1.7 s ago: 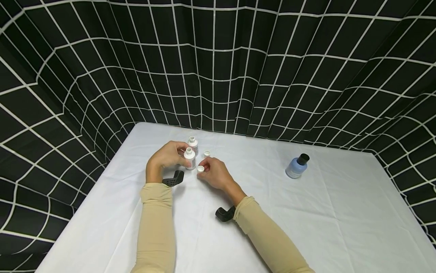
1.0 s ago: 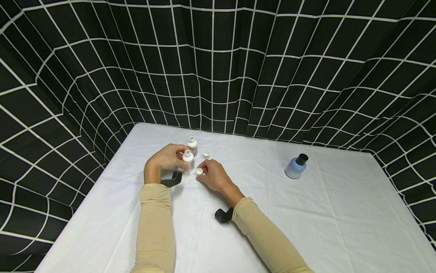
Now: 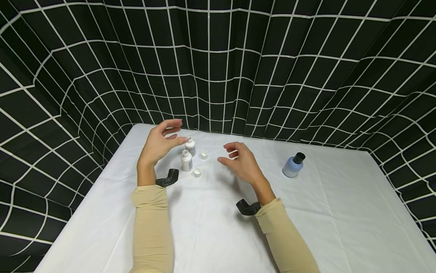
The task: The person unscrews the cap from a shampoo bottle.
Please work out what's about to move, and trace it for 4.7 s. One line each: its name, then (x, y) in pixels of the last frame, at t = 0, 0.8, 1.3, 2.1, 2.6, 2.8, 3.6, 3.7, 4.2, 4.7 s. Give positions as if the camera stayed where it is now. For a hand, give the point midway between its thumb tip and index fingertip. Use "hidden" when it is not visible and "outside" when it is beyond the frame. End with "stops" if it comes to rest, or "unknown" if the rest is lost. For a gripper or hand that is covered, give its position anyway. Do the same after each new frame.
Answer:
blue shampoo bottle: (292, 168) (292, 168) (292, 168) (292, 168) (294, 163) (294, 163) (279, 161) (276, 160) (259, 155) (252, 152)
black bottle cap: (299, 158) (299, 158) (299, 158) (299, 158) (301, 156) (301, 155) (284, 152) (281, 151) (263, 147) (256, 144)
left hand: (188, 131) (228, 131) (271, 142) (302, 158) (304, 163) (303, 162) (286, 160) (284, 159) (269, 155) (263, 151)
right hand: (225, 153) (287, 136) (310, 139) (309, 148) (302, 154) (302, 154) (284, 151) (281, 151) (264, 146) (257, 142)

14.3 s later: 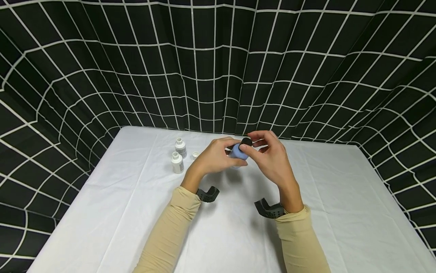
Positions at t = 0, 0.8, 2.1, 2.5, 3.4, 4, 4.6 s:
blue shampoo bottle: (238, 153) (237, 152) (237, 152) (239, 153) (238, 154) (238, 155) (244, 144)
black bottle cap: (246, 143) (243, 141) (244, 141) (247, 144) (247, 145) (249, 147) (268, 138)
left hand: (252, 154) (250, 151) (250, 152) (252, 155) (251, 154) (251, 156) (255, 144)
right hand: (249, 141) (246, 139) (247, 140) (250, 142) (248, 141) (249, 147) (271, 136)

